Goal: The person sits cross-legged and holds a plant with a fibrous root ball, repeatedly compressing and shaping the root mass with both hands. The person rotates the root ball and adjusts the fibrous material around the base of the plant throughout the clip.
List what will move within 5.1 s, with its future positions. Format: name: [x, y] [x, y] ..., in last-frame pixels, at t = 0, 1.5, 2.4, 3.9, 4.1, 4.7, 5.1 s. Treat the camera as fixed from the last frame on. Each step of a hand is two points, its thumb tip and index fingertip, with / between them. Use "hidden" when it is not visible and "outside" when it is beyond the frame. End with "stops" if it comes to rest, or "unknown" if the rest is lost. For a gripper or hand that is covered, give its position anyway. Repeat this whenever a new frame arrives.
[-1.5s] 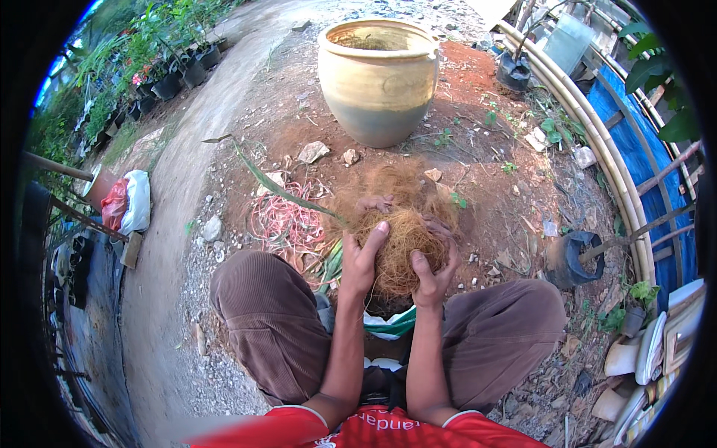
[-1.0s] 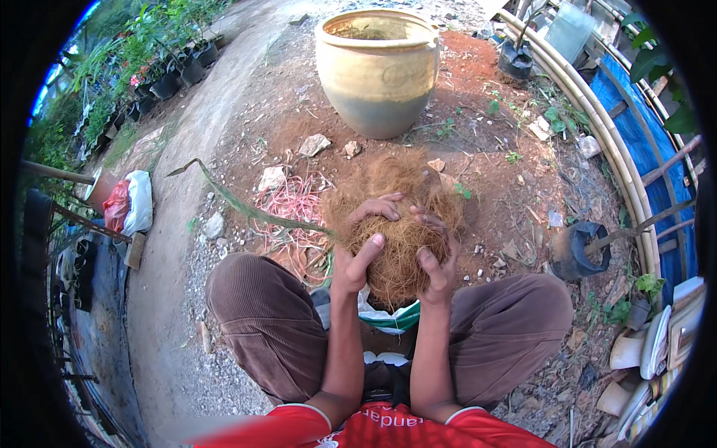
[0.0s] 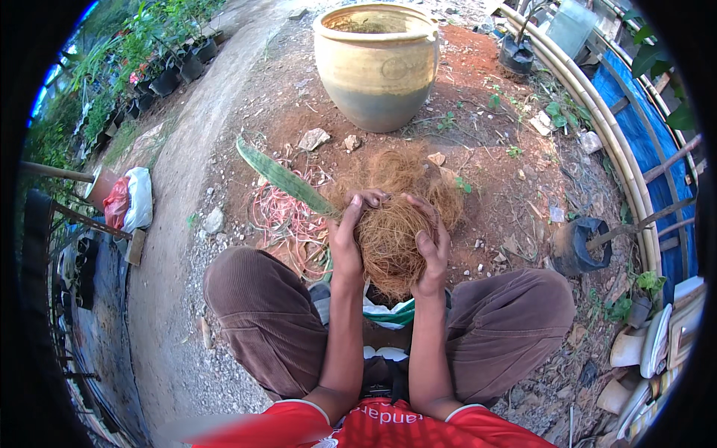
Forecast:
snake plant with brown fiber root ball: [390, 242] [400, 229] [392, 214] [382, 199] [379, 203] [403, 236] [403, 231]
left hand: [363, 202]/[380, 205] [373, 209]/[367, 193] [350, 207]/[379, 191] [390, 220]/[373, 181] [387, 222]/[371, 186] [388, 267]/[398, 210] [379, 262]/[392, 213]
right hand: [425, 230]/[414, 202] [433, 215]/[418, 197] [432, 215]/[451, 192] [395, 228]/[400, 189] [412, 229]/[413, 191] [429, 217]/[441, 207] [445, 214]/[449, 208]

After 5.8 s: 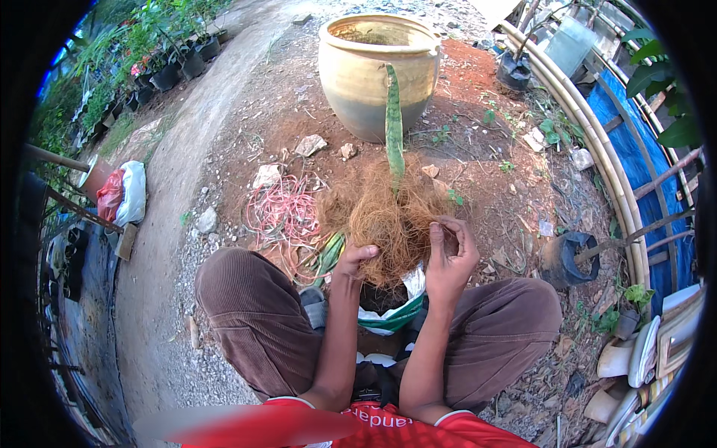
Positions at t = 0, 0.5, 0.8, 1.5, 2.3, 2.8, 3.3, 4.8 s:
snake plant with brown fiber root ball: [391, 230] [385, 230] [388, 224] [382, 213] [386, 212] [393, 217] [393, 215] [402, 216]
left hand: [373, 254]/[381, 216] [378, 249]/[382, 213] [383, 242]/[378, 207] [361, 224]/[376, 207] [388, 220]/[370, 193] [381, 212]/[377, 198] [385, 211]/[380, 190] [406, 234]/[385, 192]
right hand: [433, 224]/[438, 222] [410, 228]/[415, 217] [400, 223]/[420, 205] [392, 229]/[412, 202] [394, 228]/[405, 201] [400, 226]/[414, 215] [400, 224]/[418, 203] [414, 233]/[432, 207]

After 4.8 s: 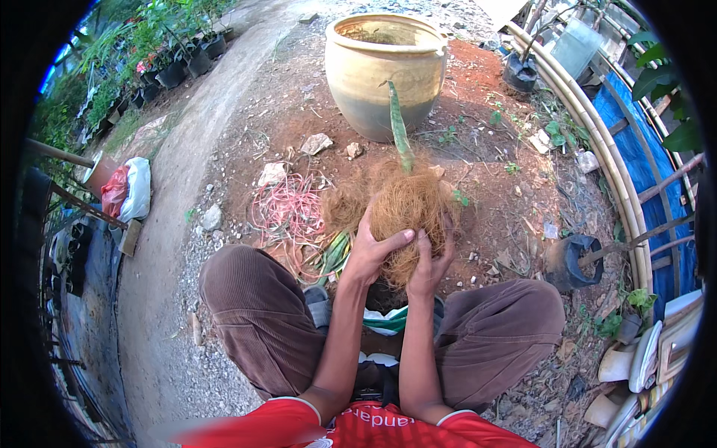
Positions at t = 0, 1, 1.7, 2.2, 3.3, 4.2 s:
snake plant with brown fiber root ball: [408, 216] [406, 216] [404, 217] [413, 218] [426, 212] [415, 221]
left hand: [411, 234]/[391, 192] [403, 232]/[390, 195] [407, 235]/[393, 194] [421, 241]/[399, 192] [403, 221]/[398, 188] [367, 198]/[366, 185]
right hand: [419, 233]/[438, 208] [424, 224]/[434, 205] [426, 225]/[442, 202] [443, 224]/[445, 212] [431, 225]/[450, 207] [455, 230]/[433, 210]

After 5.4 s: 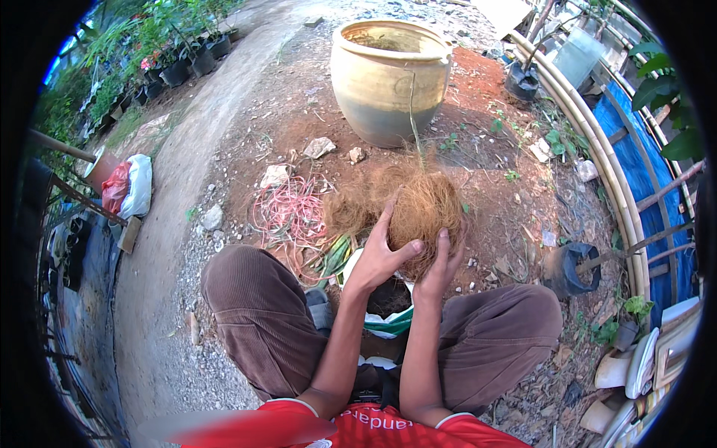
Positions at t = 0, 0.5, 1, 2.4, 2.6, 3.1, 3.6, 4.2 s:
snake plant with brown fiber root ball: [425, 216] [412, 208] [415, 209] [394, 211] [371, 207] [367, 206] [359, 203] [370, 206]
left hand: [428, 247]/[394, 196] [427, 241]/[392, 192] [423, 249]/[390, 187] [351, 209]/[384, 197] [327, 211]/[364, 194] [316, 213]/[343, 196] [312, 214]/[345, 194] [324, 210]/[356, 192]
right hand: [444, 231]/[451, 214] [418, 227]/[453, 200] [433, 221]/[447, 207] [459, 242]/[440, 202] [425, 238]/[425, 207] [349, 272]/[407, 207] [370, 249]/[388, 241] [410, 234]/[421, 228]

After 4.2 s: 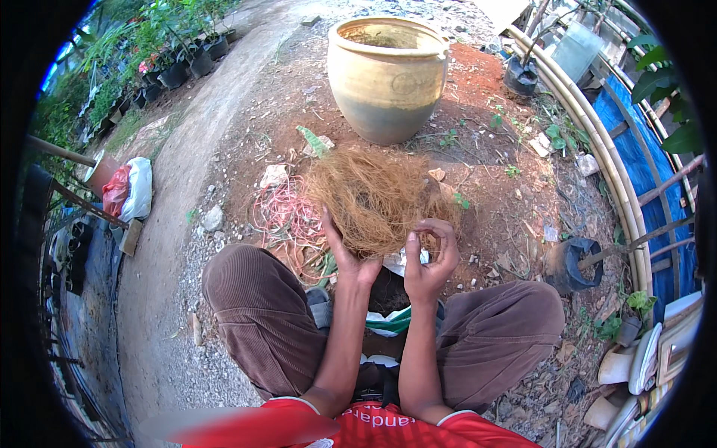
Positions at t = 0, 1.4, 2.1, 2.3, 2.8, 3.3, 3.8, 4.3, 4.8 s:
snake plant with brown fiber root ball: [367, 204] [378, 202] [375, 199] [373, 203] [370, 199] [383, 203] [389, 205] [384, 201] [380, 201]
left hand: [322, 209]/[354, 190] [361, 213]/[375, 202] [363, 214]/[374, 203] [351, 210]/[375, 198] [338, 212]/[364, 198] [362, 222]/[383, 204] [381, 234]/[384, 204] [390, 227]/[379, 201] [388, 222]/[377, 198]
right hand: [409, 232]/[419, 226] [394, 232]/[403, 221] [380, 242]/[387, 222] [391, 245]/[408, 219] [408, 238]/[416, 230] [417, 233]/[432, 217] [424, 235]/[445, 193] [425, 239]/[423, 200] [409, 234]/[409, 208]

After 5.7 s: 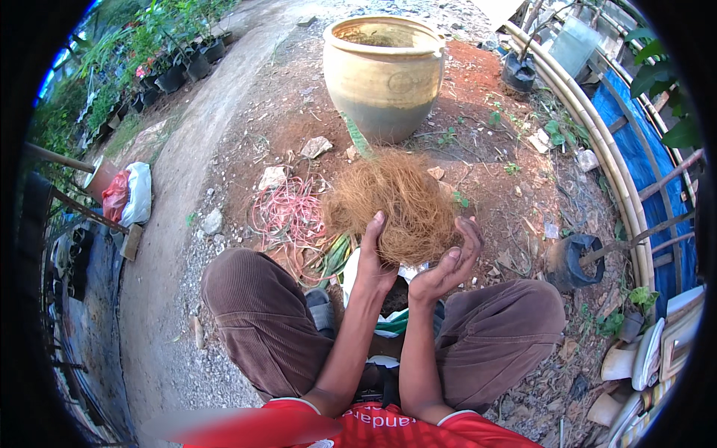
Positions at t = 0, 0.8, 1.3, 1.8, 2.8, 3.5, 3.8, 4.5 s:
snake plant with brown fiber root ball: [394, 208] [389, 208] [434, 211] [395, 223] [388, 235] [395, 240] stops
left hand: [376, 216]/[392, 203] [354, 220]/[381, 205] [403, 235]/[402, 208] [368, 225]/[373, 207] [384, 243]/[336, 175] [360, 222]/[377, 204] [375, 224]/[378, 202] [388, 228]/[388, 201]
right hand: [455, 244]/[448, 220] [398, 247]/[462, 208] [482, 235]/[472, 216] [454, 226]/[441, 203] [430, 227]/[403, 213] [443, 230]/[426, 206] [434, 227]/[418, 214] [433, 226]/[413, 215]

